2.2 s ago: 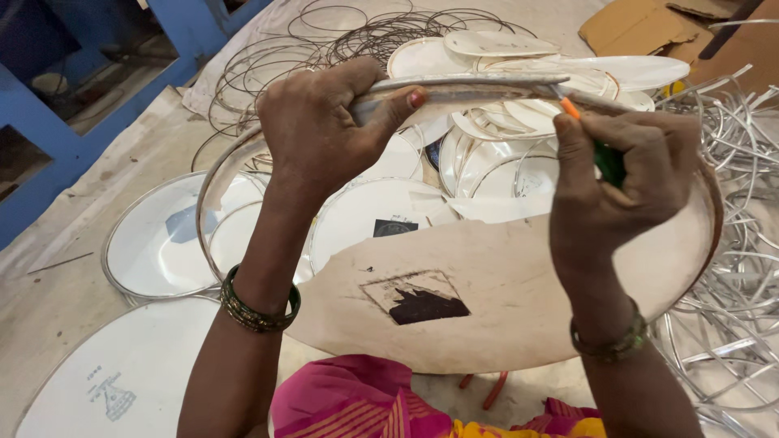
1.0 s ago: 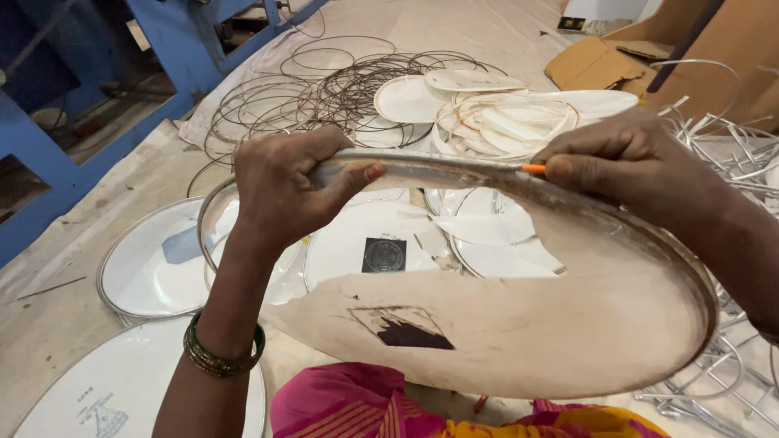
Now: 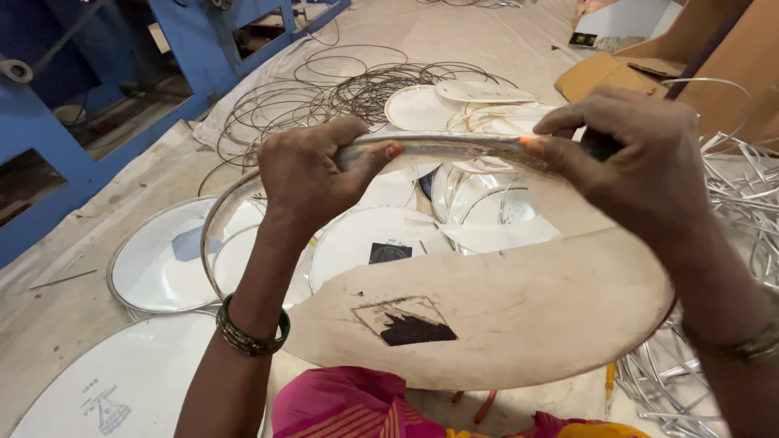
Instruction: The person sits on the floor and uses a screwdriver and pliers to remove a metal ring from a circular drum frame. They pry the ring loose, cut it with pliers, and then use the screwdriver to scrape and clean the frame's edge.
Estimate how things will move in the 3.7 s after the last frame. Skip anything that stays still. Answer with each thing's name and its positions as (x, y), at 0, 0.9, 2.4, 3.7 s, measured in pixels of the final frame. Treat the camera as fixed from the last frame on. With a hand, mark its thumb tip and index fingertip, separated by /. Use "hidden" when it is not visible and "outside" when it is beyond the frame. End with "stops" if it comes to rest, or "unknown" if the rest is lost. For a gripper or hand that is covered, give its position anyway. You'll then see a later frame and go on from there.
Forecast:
torn beige drum head with round frame: (450, 268) (435, 242) (493, 308) (429, 202)
green-handled screwdriver with orange shaft: (570, 145) (473, 168) (551, 193) (500, 228)
silver metal rim ring: (444, 139) (419, 123) (457, 173) (429, 202)
left hand: (402, 151)/(363, 156) (375, 139)/(336, 152) (395, 165)/(361, 164) (401, 286)/(403, 277)
right hand: (535, 144)/(549, 130) (455, 151)/(469, 157) (540, 189)/(547, 231) (470, 244)/(491, 222)

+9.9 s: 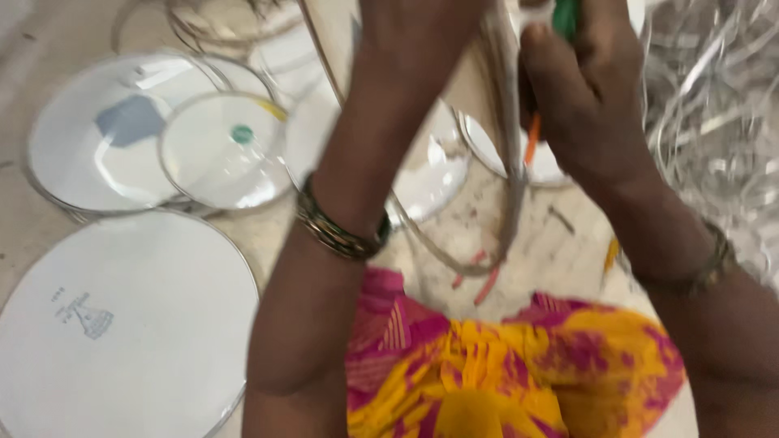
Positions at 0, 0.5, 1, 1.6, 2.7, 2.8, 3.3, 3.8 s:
torn beige drum head with round frame: hidden hidden (376, 91) (446, 72) (438, 52) (426, 37) (410, 21) (408, 23)
green-handled screwdriver with orange shaft: (550, 73) hidden hidden (567, 265) stops
red-handled pliers: (483, 273) (483, 273) (483, 273) (493, 256) (503, 238) (513, 250) (496, 241) (492, 227)
silver metal rim ring: hidden hidden (324, 151) (438, 159) (469, 146) (482, 138) (498, 130) (507, 126)
right hand: (543, 24)/(538, 40) (606, 97)/(593, 92) (560, 251)/(562, 241) (474, 250)/(497, 248) (507, 249)/(493, 239) (529, 271)/(502, 247) (527, 272)/(501, 262) (515, 255)/(492, 240)

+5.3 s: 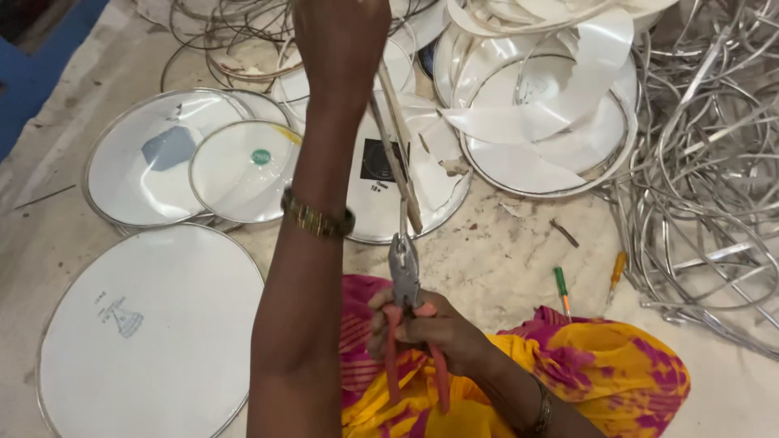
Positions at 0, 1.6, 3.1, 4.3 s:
torn beige drum head with round frame: (383, 103) (393, 130) hidden (322, 63)
red-handled pliers: (409, 314) (403, 250) (434, 206) (622, 216)
silver metal rim ring: (392, 164) (387, 204) (409, 141) hidden
left hand: outside (365, 14)/(356, 14) unknown
right hand: (403, 327)/(378, 299) (403, 278)/(392, 262) (403, 213)/(417, 208) (611, 242)/(611, 236)

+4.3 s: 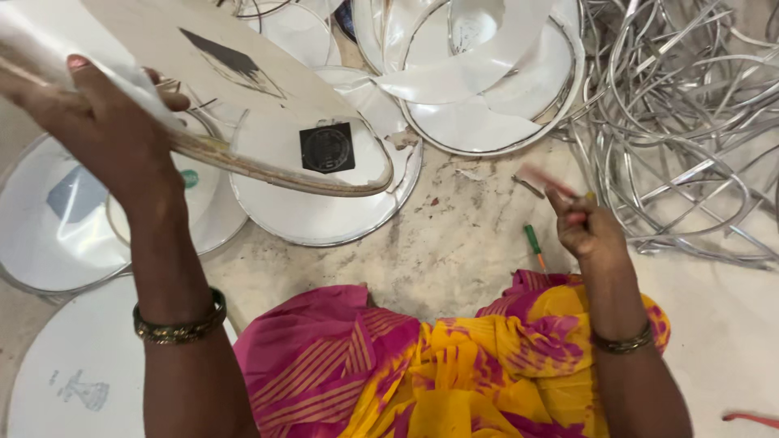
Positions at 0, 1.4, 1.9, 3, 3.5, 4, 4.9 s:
torn beige drum head with round frame: (213, 79) hidden (89, 159) (195, 127) (185, 137) (180, 126) (179, 140)
green-handled screwdriver with orange shaft: (534, 246) hidden outside (631, 3) (587, 44) outside (629, 73)
red-handled pliers: (554, 189) (452, 272) stops
right hand: (570, 193)/(569, 186) (514, 207)/(524, 192) outside (667, 14)/outside (636, 38)/outside outside (661, 54)/outside

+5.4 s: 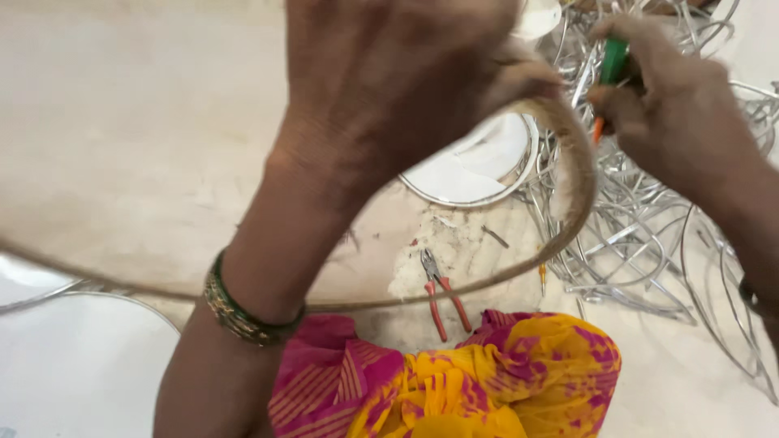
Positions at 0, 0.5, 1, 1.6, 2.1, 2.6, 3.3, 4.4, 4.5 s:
torn beige drum head with round frame: (237, 140) (247, 137) (248, 155) (232, 149) (264, 144) (265, 134) (252, 149) (321, 156) (328, 154)
green-handled screwdriver with orange shaft: (609, 79) (693, 113) (604, 138) (612, 93) (724, 63) (647, 172) (623, 181) (639, 193) (628, 200)
left hand: (541, 82)/(467, 43) (550, 74)/(474, 43) (551, 87)/(476, 54) (542, 99)/(465, 59) (542, 119)/(458, 70) (552, 116)/(473, 78) (555, 116)/(476, 71) (555, 189)/(476, 130) (551, 200)/(475, 137)
right hand: (613, 83)/(625, 29) (670, 131)/(688, 94) (589, 145)/(602, 96) (597, 111)/(601, 46) (697, 68)/(699, 42) (622, 190)/(666, 127) (601, 193)/(616, 154) (609, 173)/(632, 136) (599, 184)/(616, 149)

